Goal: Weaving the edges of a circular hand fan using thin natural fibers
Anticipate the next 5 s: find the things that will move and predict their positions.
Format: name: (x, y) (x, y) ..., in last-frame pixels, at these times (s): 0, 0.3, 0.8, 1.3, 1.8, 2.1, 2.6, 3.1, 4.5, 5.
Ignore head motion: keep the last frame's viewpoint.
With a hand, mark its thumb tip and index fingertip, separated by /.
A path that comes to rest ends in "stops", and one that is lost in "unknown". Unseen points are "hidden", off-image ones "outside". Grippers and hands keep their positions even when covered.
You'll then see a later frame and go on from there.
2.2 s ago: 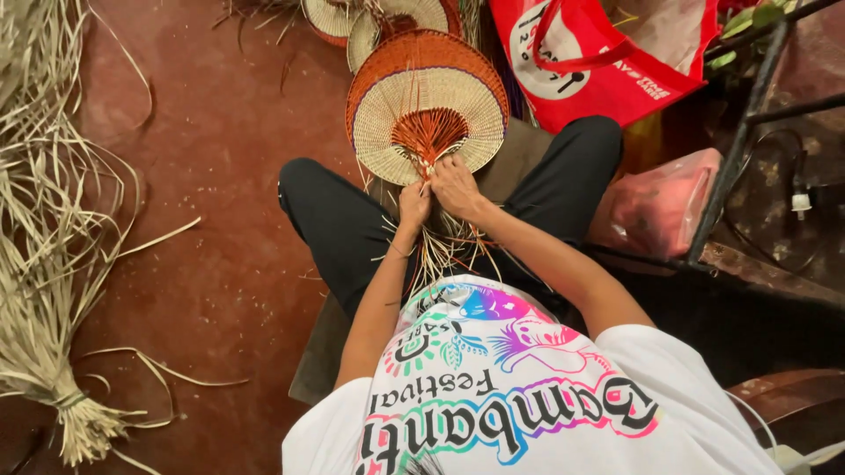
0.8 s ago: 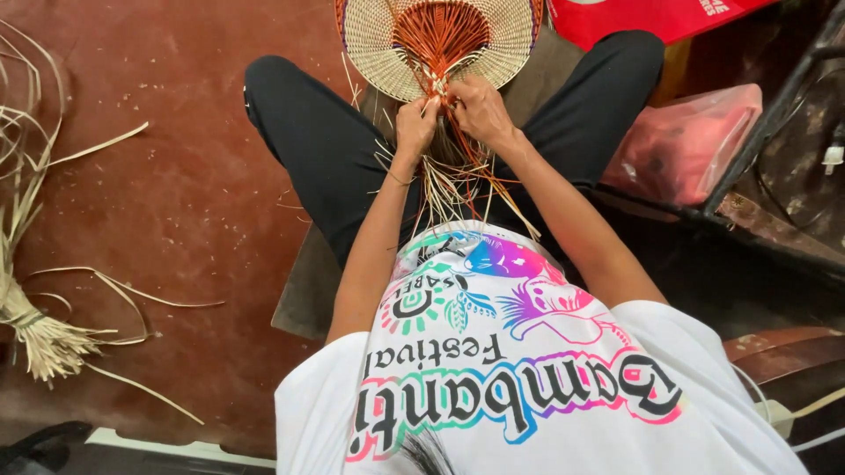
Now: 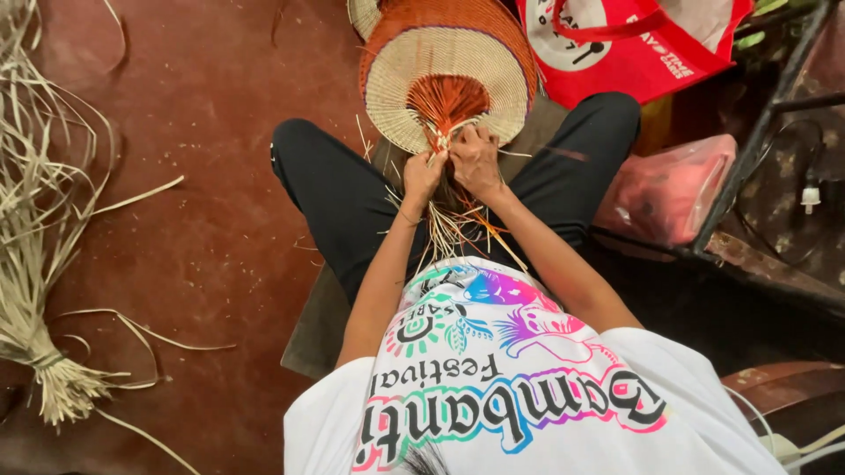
right hand: (447, 155)/(454, 158) (445, 162)/(455, 162) (439, 155)/(434, 148) (451, 148)/(451, 139) (459, 155)/(461, 152) (461, 155)/(471, 158) (457, 178)/(456, 184) (434, 200)/(432, 201) (459, 147)/(462, 151) (451, 156)/(458, 162)

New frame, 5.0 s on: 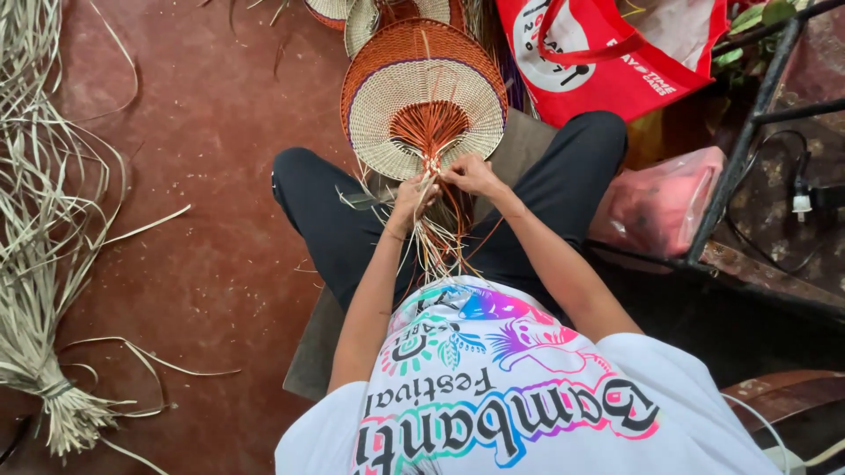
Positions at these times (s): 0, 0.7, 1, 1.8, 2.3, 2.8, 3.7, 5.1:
round orange and cream woven fan: (425, 104) (429, 106) (428, 107) (427, 110) (425, 110) (421, 112) (429, 132) (432, 152)
left hand: (439, 185)/(436, 179) (439, 186)/(437, 181) (437, 187)/(435, 180) (428, 183)/(431, 183) (434, 187)/(432, 186) (431, 187)/(430, 186) (417, 172)/(434, 194) (429, 187)/(433, 194)
right hand: (443, 172)/(450, 178) (443, 183)/(446, 179) (446, 180)/(447, 179) (436, 181)/(443, 185) (438, 185)/(443, 186) (438, 189)/(442, 191) (446, 193)/(452, 195) (443, 199)/(437, 192)

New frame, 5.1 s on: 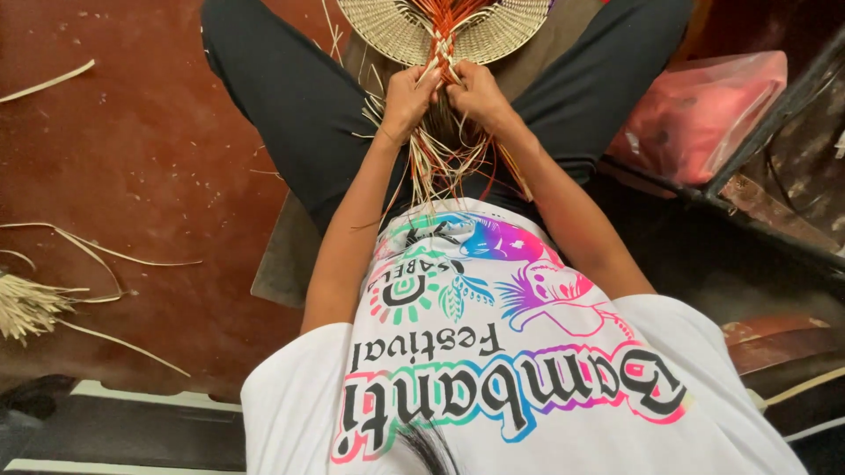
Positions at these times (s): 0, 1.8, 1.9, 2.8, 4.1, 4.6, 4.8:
round orange and cream woven fan: (445, 18) (429, 22) (430, 20) (435, 20) (421, 23) (427, 7) (423, 2)
left hand: (438, 73)/(441, 83) (416, 81)/(411, 96) (416, 85)/(405, 91) (514, 220)/(553, 170) (441, 100)/(434, 99) (422, 85)/(416, 76) (404, 67)/(410, 62)
right hand: (453, 91)/(446, 80) (474, 70)/(453, 62) (463, 72)/(455, 72) (459, 65)/(455, 73) (427, 59)/(441, 76) (438, 79)/(437, 71) (436, 80)/(431, 75)

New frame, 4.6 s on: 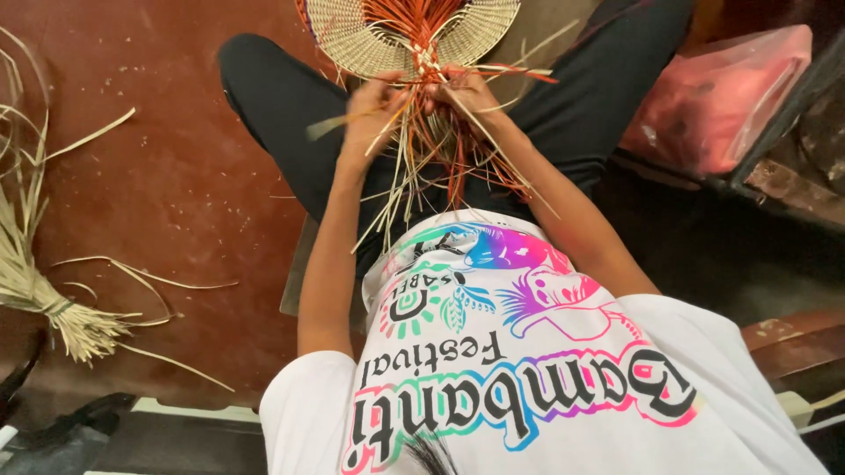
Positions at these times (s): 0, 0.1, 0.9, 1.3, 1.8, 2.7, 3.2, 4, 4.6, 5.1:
round orange and cream woven fan: (411, 24) (407, 20) (418, 25) (430, 29) (474, 39) (473, 47) (461, 49) (462, 55) (468, 59) (470, 64)
left hand: (410, 100)/(405, 92) (395, 84)/(401, 78) (416, 103)/(406, 111) (417, 77)/(408, 108) (438, 70)/(426, 97) (443, 87)/(441, 91) (437, 101)/(435, 102) (439, 105)/(432, 104) (432, 100)/(421, 113) (450, 94)/(429, 116)
right hand: (430, 92)/(429, 84) (427, 93)/(423, 89) (429, 103)/(420, 97) (439, 94)/(436, 94) (468, 101)/(459, 99) (458, 100)/(453, 98) (459, 101)/(468, 109) (463, 111)/(464, 100) (470, 126)/(463, 100) (462, 124)/(459, 118)

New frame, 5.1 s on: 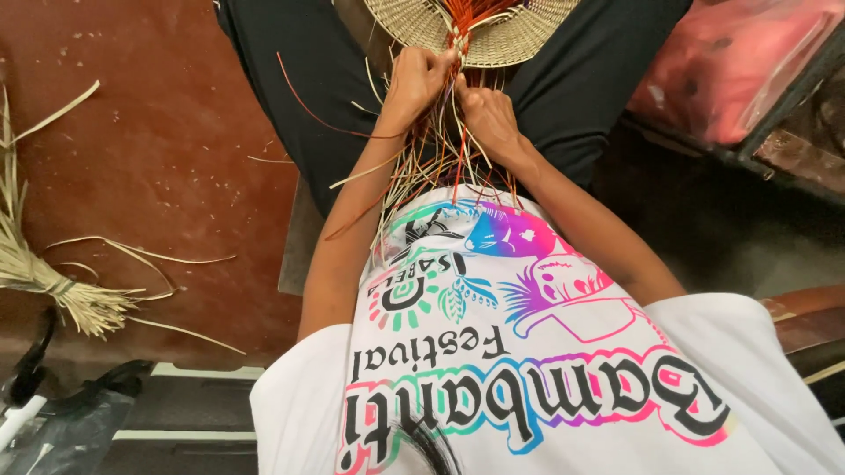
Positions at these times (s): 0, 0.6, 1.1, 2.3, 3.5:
round orange and cream woven fan: (470, 20) (465, 17) (457, 13) outside outside
left hand: (449, 56)/(426, 83) (439, 68)/(436, 73) (456, 59)/(448, 69) (398, 48)/(399, 46) unknown
right hand: (462, 92)/(460, 84) (465, 108)/(457, 73) (455, 115)/(466, 116) outside outside

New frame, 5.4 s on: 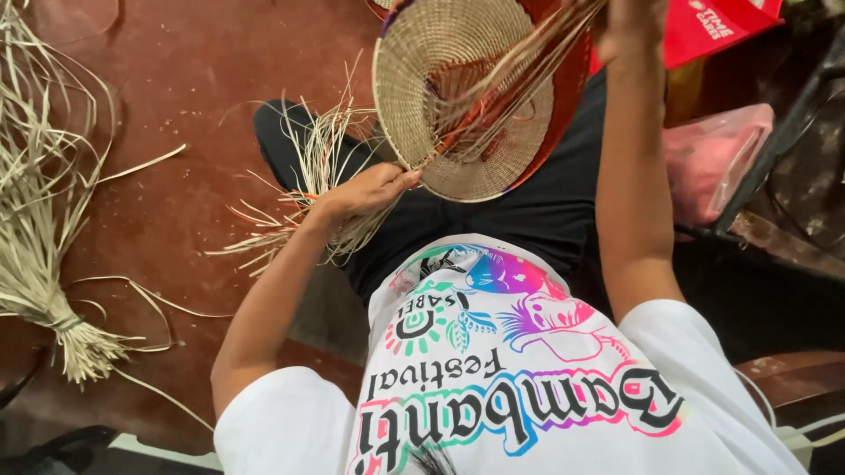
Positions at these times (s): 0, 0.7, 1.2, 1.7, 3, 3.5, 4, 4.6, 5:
round orange and cream woven fan: (478, 90) (420, 65) (442, 110) (349, 89) (371, 78) (387, 75) (381, 59) (382, 60) (408, 57)
left hand: (415, 176)/(393, 200) (413, 156)/(415, 177) (408, 205)/(401, 223) (351, 193)/(360, 198) (387, 173)/(399, 194) (398, 170)/(405, 188) (402, 153)/(405, 176) (408, 155)/(406, 169) (430, 154)/(419, 162)

